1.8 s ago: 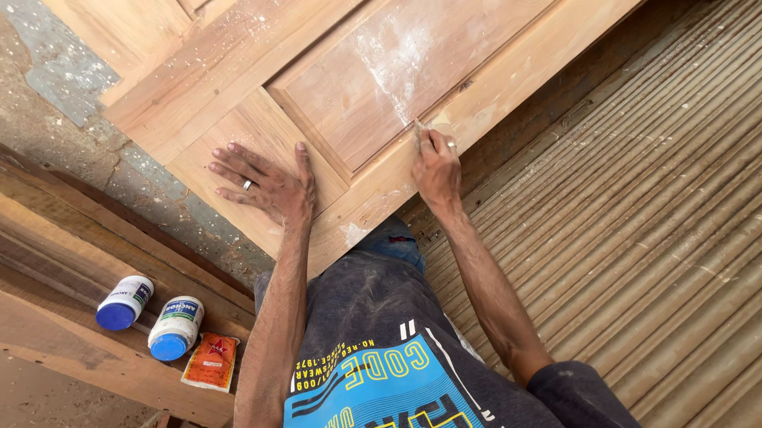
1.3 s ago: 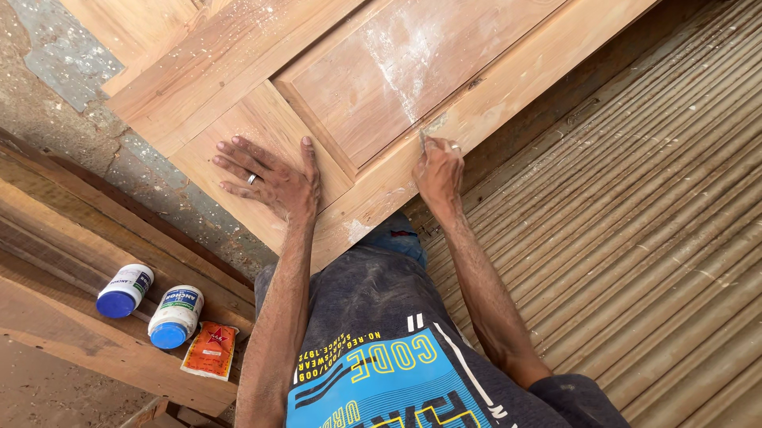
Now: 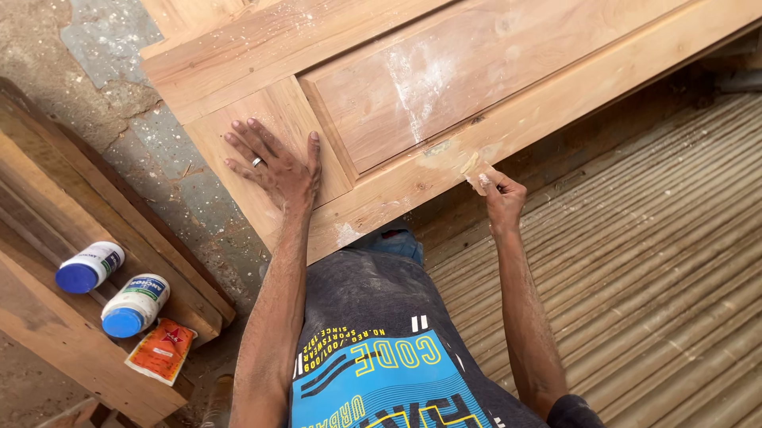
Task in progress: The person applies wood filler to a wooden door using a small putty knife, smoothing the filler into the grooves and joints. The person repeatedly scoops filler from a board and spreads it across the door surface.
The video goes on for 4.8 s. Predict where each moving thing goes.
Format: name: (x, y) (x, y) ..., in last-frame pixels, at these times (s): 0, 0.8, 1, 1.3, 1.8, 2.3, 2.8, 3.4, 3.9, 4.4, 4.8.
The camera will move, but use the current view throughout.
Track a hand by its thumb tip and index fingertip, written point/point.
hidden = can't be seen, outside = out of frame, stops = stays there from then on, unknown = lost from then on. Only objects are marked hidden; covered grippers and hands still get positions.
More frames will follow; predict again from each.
small flat putty knife blade: (477, 174) (459, 162) (455, 168) (458, 151) (428, 159) (418, 171) (443, 159) (489, 180) (527, 151) (462, 180) (473, 155)
left hand: (315, 134)/(249, 121) (302, 147)/(257, 139) (287, 147)/(242, 141) (262, 145)/(218, 149) (263, 143)/(215, 151) (270, 142)/(219, 151) (269, 140)/(219, 148) (267, 143)/(219, 150) (269, 140)/(220, 148) (268, 145)/(219, 151) (274, 141)/(227, 149)
right hand: (481, 177)/(479, 168) (459, 176)/(454, 159) (465, 173)/(461, 158) (459, 162)/(460, 145) (436, 170)/(437, 156) (429, 176)/(432, 162) (452, 165)/(451, 158) (482, 188)/(482, 177) (527, 157)/(528, 151) (464, 185)/(466, 172) (475, 158)/(473, 151)

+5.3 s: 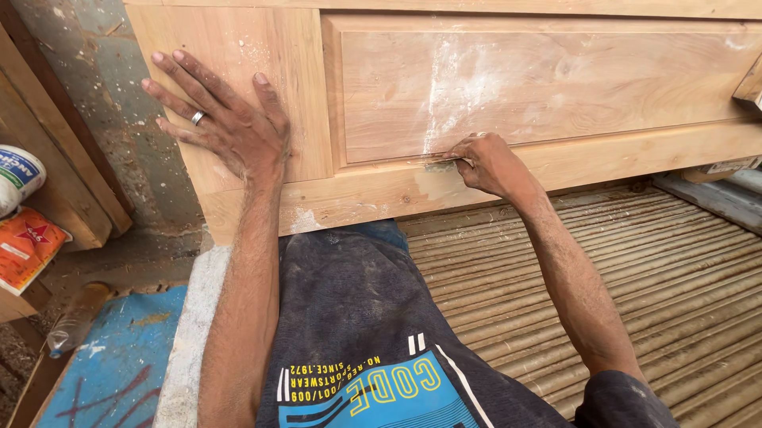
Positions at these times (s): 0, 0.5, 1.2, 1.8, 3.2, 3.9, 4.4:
small flat putty knife blade: (444, 158) (445, 155) (451, 151) (445, 161) (469, 177) (481, 230) (493, 207)
left hand: (252, 79)/(182, 59) (259, 82)/(191, 66) (260, 76)/(189, 63) (265, 80)/(196, 66) (261, 84)/(192, 67) (252, 82)/(175, 65) (259, 71)/(183, 50)
right hand: (461, 164)/(445, 154) (472, 158)/(458, 149) (475, 156)/(462, 147) (470, 170)/(452, 154) (476, 184)/(470, 173) (484, 236)/(488, 224) (478, 219)/(496, 209)

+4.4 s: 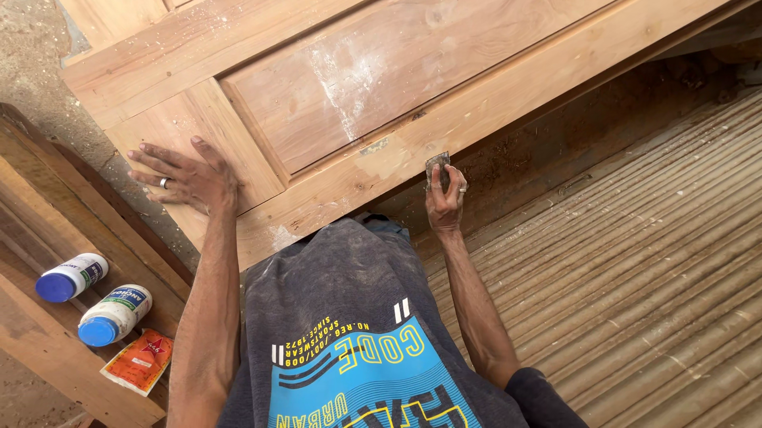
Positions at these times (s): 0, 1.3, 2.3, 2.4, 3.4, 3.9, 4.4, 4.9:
small flat putty knife blade: (437, 168) (420, 145) (360, 145) (365, 149) (385, 137) (380, 133) (376, 145) (379, 145)
left hand: (195, 142)/(140, 148) (199, 150)/(142, 158) (206, 143)/(160, 148) (209, 145)/(165, 154) (205, 142)/(159, 149) (209, 146)/(165, 154) (206, 145)/(155, 148) (207, 144)/(155, 148)
right hand: (434, 186)/(436, 167) (422, 148)/(420, 142) (374, 142)/(364, 139) (380, 141)/(367, 140) (394, 134)/(381, 135) (394, 131)/(385, 132) (392, 139)/(381, 140) (382, 139)/(376, 139)

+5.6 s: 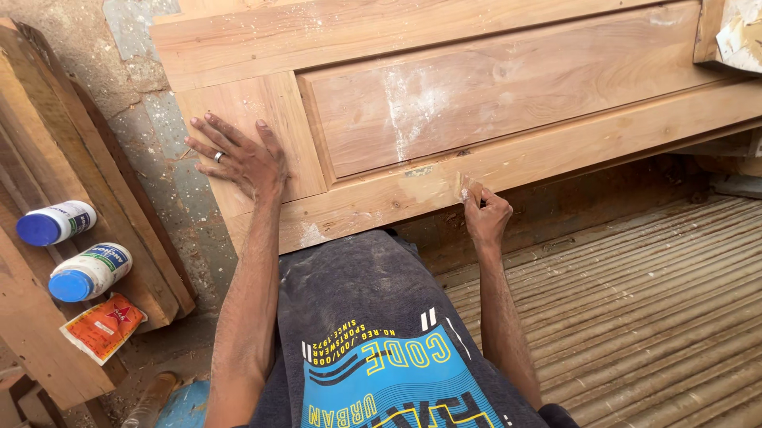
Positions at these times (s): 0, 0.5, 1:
small flat putty knife blade: (468, 188) (457, 205) (448, 226)
left hand: (260, 126)/(206, 119) (255, 122)/(201, 114) (181, 157)/(152, 152)
right hand: (469, 188)/(471, 193) (459, 202)/(460, 200) (453, 228)/(454, 225)

